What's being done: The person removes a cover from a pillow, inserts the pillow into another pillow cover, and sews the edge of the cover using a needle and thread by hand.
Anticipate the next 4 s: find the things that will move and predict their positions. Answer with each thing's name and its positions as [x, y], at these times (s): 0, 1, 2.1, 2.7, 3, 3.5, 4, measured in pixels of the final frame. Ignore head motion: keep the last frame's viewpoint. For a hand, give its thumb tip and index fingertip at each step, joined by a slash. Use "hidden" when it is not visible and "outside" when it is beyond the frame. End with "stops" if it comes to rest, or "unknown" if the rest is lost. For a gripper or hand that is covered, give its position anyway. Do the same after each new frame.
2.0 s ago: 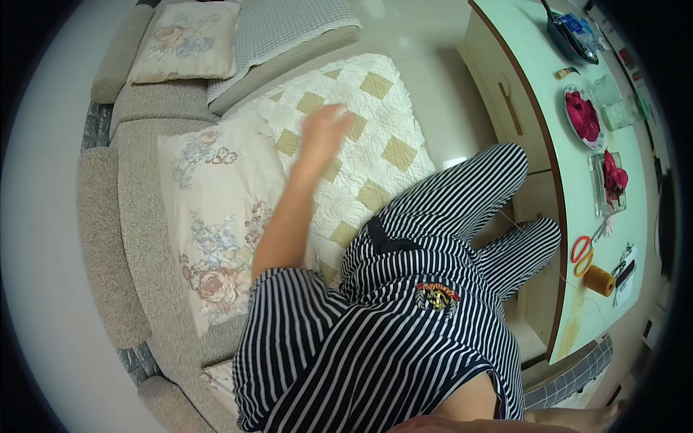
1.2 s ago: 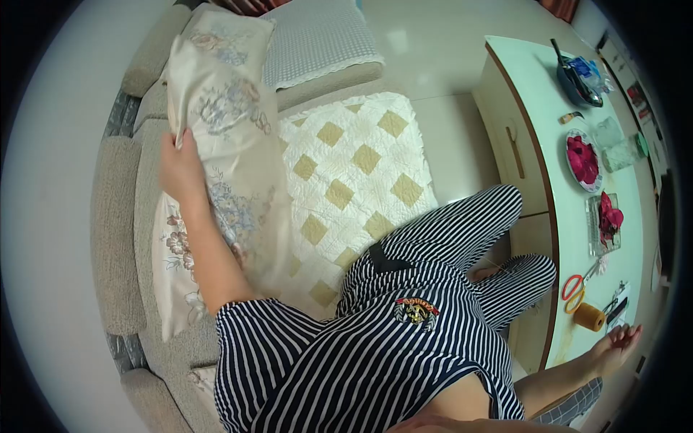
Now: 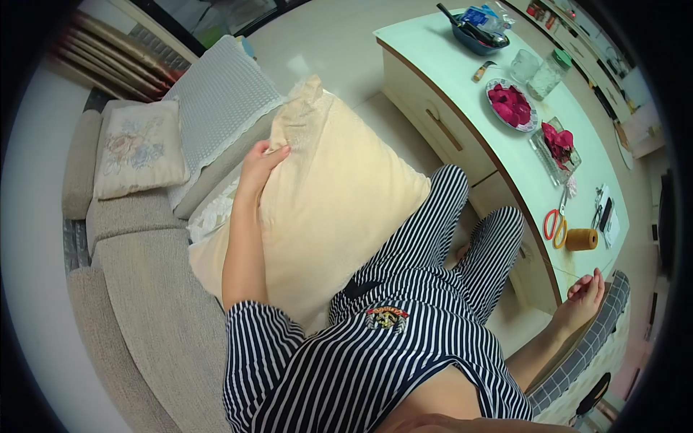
large cream floral pillow with zippered cover: [314, 206] [458, 233] [495, 251] [491, 248] [493, 251] [499, 253] [501, 253]
left hand: [290, 147]/[284, 147] [524, 318]/[526, 304] [527, 230]/[541, 210] [526, 218]/[551, 217] [524, 219]/[532, 216] [542, 234]/[549, 241] [523, 221]/[535, 226]
right hand: [597, 278]/[597, 269] [599, 346]/[600, 341] unknown

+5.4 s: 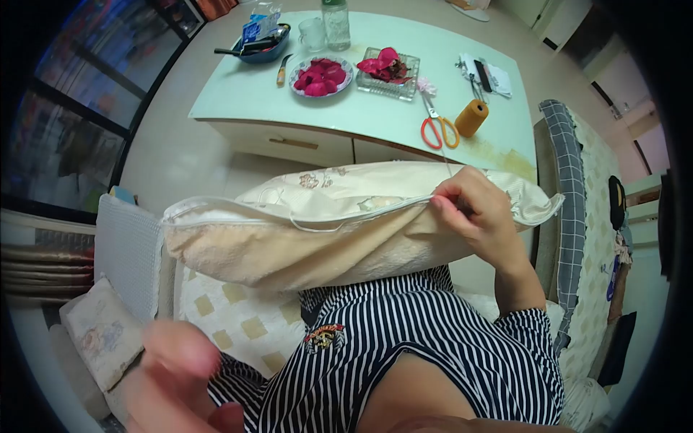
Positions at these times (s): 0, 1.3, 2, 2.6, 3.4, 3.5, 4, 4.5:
large cream floral pillow with zippered cover: [352, 222] [342, 225] [333, 231] [348, 227] [351, 225] [353, 225] [364, 222] [377, 215]
left hand: outside [256, 200]/[254, 198] [245, 222]/[245, 211] [300, 251]/[302, 219] [287, 240]/[282, 229] [285, 243]/[282, 234] [283, 242]/[290, 228] [333, 224]/[340, 202]

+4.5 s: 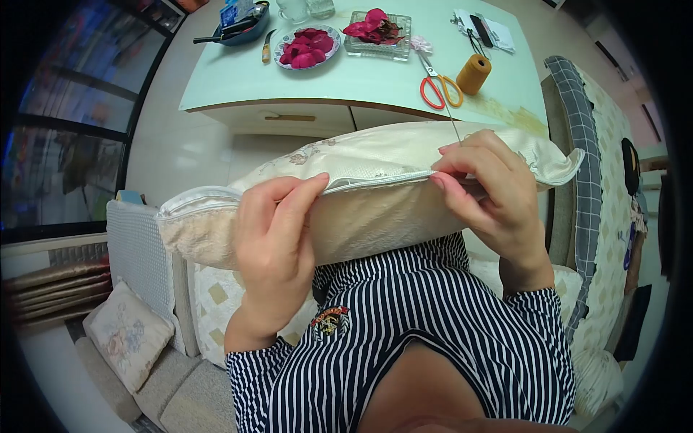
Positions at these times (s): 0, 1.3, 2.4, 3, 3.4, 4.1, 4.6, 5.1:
large cream floral pillow with zippered cover: [366, 192] [379, 187] [357, 187] [344, 191] stops
sewing needle with yellow thread: [455, 128] [381, 194] [383, 211] [380, 213] [381, 212] [376, 206] stops
left hand: [319, 205]/[321, 181] [357, 195]/[351, 186] [354, 218]/[358, 204] [344, 222]/[348, 205] [351, 222]/[346, 207] [342, 229]/[354, 211] [349, 215]/[347, 206] [353, 217]/[349, 206]
right hand: [439, 179]/[445, 169] [424, 216]/[409, 188] [411, 232]/[393, 203] [405, 228]/[388, 204] [406, 224]/[381, 201] [399, 220]/[377, 195] [405, 228]/[373, 201] [393, 224]/[366, 196]

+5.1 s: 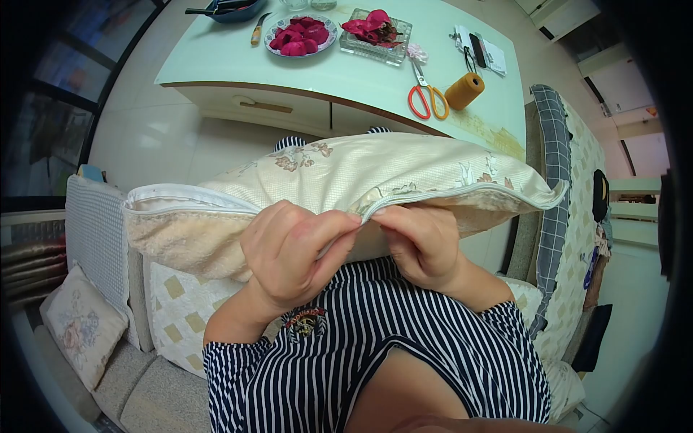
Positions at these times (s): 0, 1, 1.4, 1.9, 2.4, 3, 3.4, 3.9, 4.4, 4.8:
large cream floral pillow with zippered cover: [346, 197] [339, 217] [339, 217] [336, 213] [332, 206] [327, 208] [326, 209] [325, 209] [322, 208] [319, 205]
sewing needle with yellow thread: [367, 218] hidden hidden hidden [345, 195] hidden hidden hidden hidden hidden
left hand: [347, 225]/[352, 216] [340, 217]/[347, 211] [342, 210]/[354, 210] [324, 211]/[328, 203] [320, 206]/[309, 199] [307, 212]/[305, 199] [315, 205]/[316, 202] [322, 205]/[324, 203] [325, 204]/[328, 201] [303, 202]/[292, 201]
right hand: [384, 235]/[368, 206] [408, 213]/[367, 202] [406, 206]/[367, 201] [389, 203]/[368, 193] [369, 204]/[358, 181] [376, 214]/[344, 192] [381, 213]/[348, 199] [380, 208]/[350, 199] [377, 211]/[348, 203] [368, 208]/[351, 200]

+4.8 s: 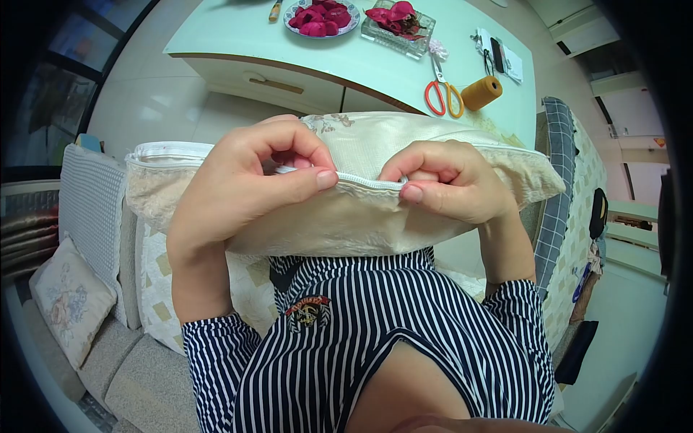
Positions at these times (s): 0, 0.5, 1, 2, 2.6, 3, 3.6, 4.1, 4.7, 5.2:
left hand: [334, 180]/[321, 178] [327, 180]/[323, 170] [330, 186]/[331, 170] [322, 194]/[325, 176] [321, 203]/[326, 185] [327, 188]/[331, 181] [342, 173]/[347, 170] [348, 167]/[350, 162] [348, 169]/[349, 163] [356, 168]/[354, 164]
right hand: [399, 194]/[380, 184] [387, 188]/[375, 161] [367, 193]/[369, 164] [381, 195]/[364, 170] [391, 199]/[362, 162] [400, 203]/[368, 186] [391, 197]/[359, 178] [396, 194]/[381, 165] [387, 181]/[390, 160] [379, 179]/[386, 168]

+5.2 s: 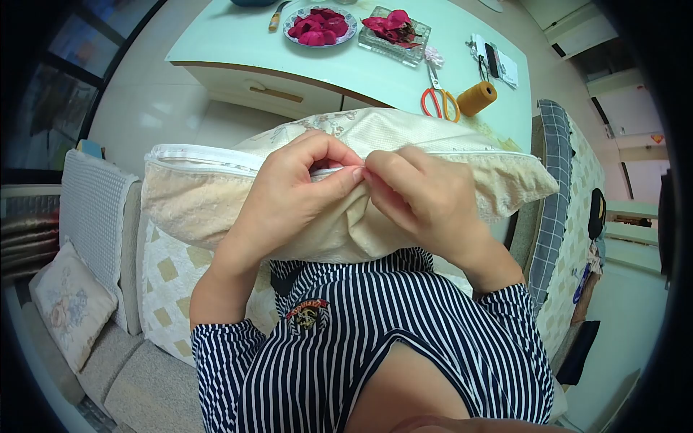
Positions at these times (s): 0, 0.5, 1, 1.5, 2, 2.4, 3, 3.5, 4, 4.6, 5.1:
large cream floral pillow with zippered cover: [352, 186] [358, 189] [371, 186] [386, 185] [379, 179] [377, 173] [370, 183] [347, 172] [348, 176] [348, 172] [341, 171]
sewing needle with yellow thread: hidden hidden [548, 248] [631, 249] [616, 289] [609, 305] [591, 259] [431, 89] [406, 132] [345, 148] [331, 150]
left hand: [355, 172]/[354, 168] [348, 176]/[348, 168] [321, 166]/[317, 159] [302, 154]/[298, 146] [283, 146]/[281, 136] [274, 140]/[273, 132] [296, 156]/[291, 146] [288, 157]/[283, 140] [301, 163]/[300, 151] [308, 153]/[304, 142] [309, 171]/[309, 151]
right hand: [378, 181]/[384, 171] [351, 175]/[364, 160] [623, 216]/[603, 225] [647, 274]/[648, 264] [623, 308]/[623, 299] [614, 323]/[614, 312] [414, 167]/[405, 127] [407, 136]/[415, 126] [373, 177]/[365, 147] [375, 176]/[362, 152] [359, 181]/[352, 152]

